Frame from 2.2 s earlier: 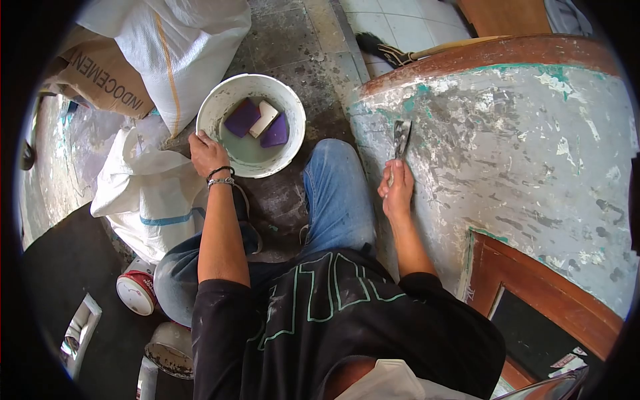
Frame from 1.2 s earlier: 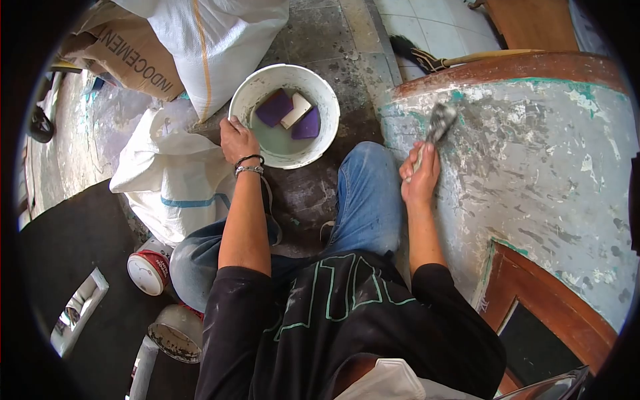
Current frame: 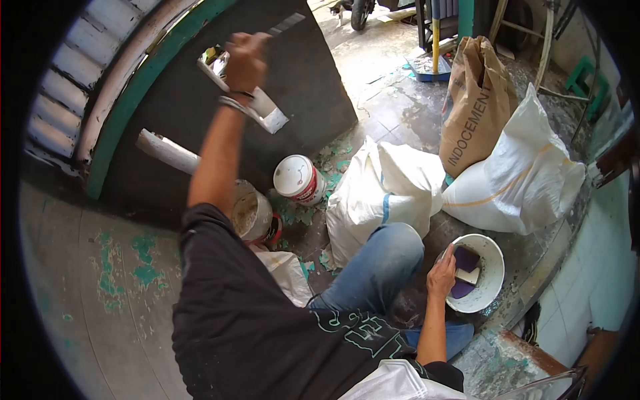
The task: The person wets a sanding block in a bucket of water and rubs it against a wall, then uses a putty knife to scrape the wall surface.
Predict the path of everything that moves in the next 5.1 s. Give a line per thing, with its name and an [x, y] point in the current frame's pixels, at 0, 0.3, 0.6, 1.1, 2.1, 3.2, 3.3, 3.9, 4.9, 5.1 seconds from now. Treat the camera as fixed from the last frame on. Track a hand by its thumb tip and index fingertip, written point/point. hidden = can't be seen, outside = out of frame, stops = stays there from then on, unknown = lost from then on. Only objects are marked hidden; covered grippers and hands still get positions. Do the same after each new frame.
metal putty knife: [277, 29] [182, 14] hidden hidden hidden hidden hidden hidden hidden hidden
purple sanding block: [466, 259] [466, 259] [466, 259] [454, 257] [488, 274] [519, 362] [505, 347] [509, 350] [503, 352] [530, 366]
left hand: [259, 42]/[267, 34] [167, 16]/[165, 14] [164, 15]/[158, 10] [279, 66]/[264, 50] [485, 272]/[493, 253] [468, 242]/[465, 231] [468, 241]/[465, 231] [470, 236]/[461, 230] stops
right hand: [439, 261]/[453, 243] [439, 263]/[453, 243] [449, 259]/[460, 248] [449, 270]/[460, 260] [498, 282]/[493, 265] [507, 363]/[522, 354] [501, 350]/[512, 342] [502, 355]/[512, 344] [496, 357]/[506, 351] [520, 363]/[531, 353]

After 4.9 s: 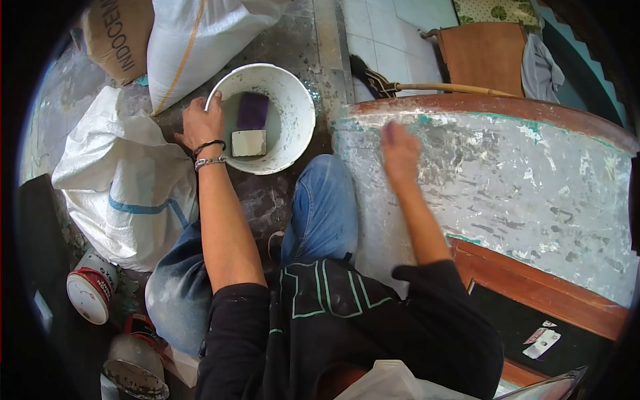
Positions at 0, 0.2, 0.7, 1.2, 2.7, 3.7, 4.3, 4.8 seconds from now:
purple sanding block: [391, 131] [445, 124] [444, 128] [432, 137] [385, 152] [371, 162] hidden hidden
right hand: [388, 139]/[391, 125] [426, 128]/[429, 111] [428, 133]/[432, 115] [414, 144]/[415, 129] [377, 157]/[376, 144] [368, 167]/[365, 156] [343, 140]/[344, 132] [344, 156]/[344, 145]

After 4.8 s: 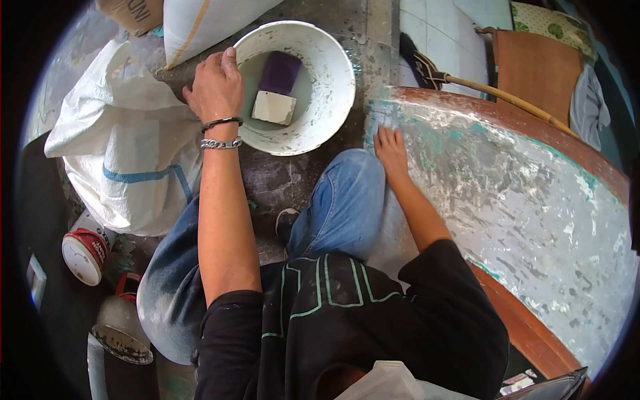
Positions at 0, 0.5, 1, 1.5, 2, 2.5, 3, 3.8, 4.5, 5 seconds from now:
purple sanding block: hidden hidden [373, 135] [337, 115] [278, 88] hidden hidden [400, 118] hidden hidden
left hand: [230, 49]/[222, 54] [228, 48]/[222, 52] [228, 45]/[223, 50] [233, 49]/[225, 56] [232, 46]/[222, 55] [233, 43]/[230, 50] [236, 47]/[229, 49] [234, 46]/[227, 51] [236, 45]/[231, 51] [236, 46]/[232, 39]
right hand: [377, 142]/[379, 131] [358, 164]/[359, 155] [367, 146]/[368, 130] [248, 102]/[248, 85] [277, 103]/[265, 82] [367, 181]/[366, 172] [361, 181]/[362, 174] [387, 153]/[390, 138] [412, 183]/[413, 165] [420, 170]/[427, 152]

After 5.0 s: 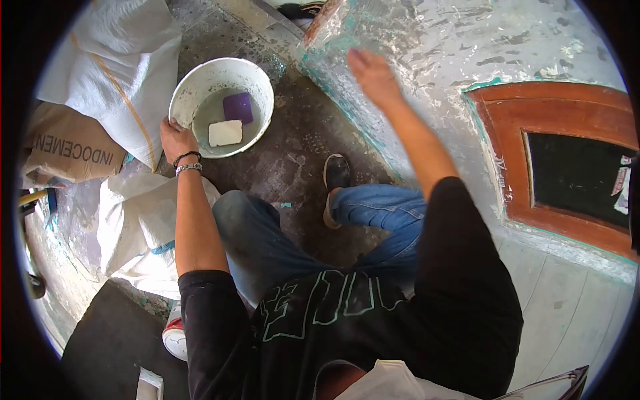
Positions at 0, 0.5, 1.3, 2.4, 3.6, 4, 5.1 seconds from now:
purple sanding block: hidden [381, 39] [381, 47] hidden [372, 53] [428, 84] [352, 179]
right hand: [362, 68]/[350, 53] [386, 58]/[373, 40] [394, 53]/[380, 34] [380, 48]/[364, 30] [377, 69]/[372, 42] [418, 111]/[422, 67] [368, 183]/[343, 162]

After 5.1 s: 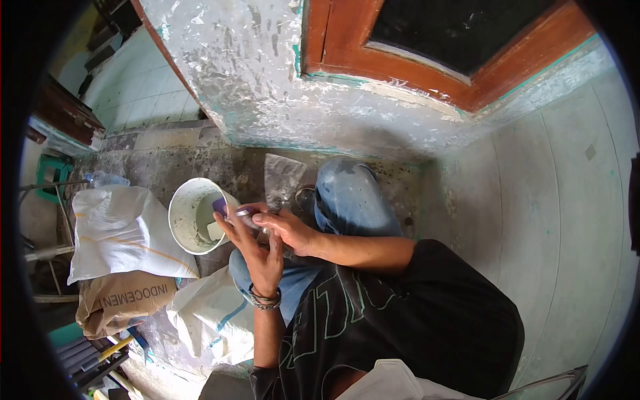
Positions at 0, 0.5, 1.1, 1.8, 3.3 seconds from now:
metal putty knife: [278, 195] [266, 95] [334, 182] [311, 174] [299, 172]
purple sanding block: [245, 220] [193, 227] [198, 224] stops
left hand: [270, 228]/[237, 206] [193, 229]/[191, 230] [199, 223]/[195, 233] stops
right hand: [256, 214]/[241, 212] [249, 127]/[255, 138] [331, 190]/[332, 192] [306, 178]/[307, 182] [299, 179]/[298, 180]

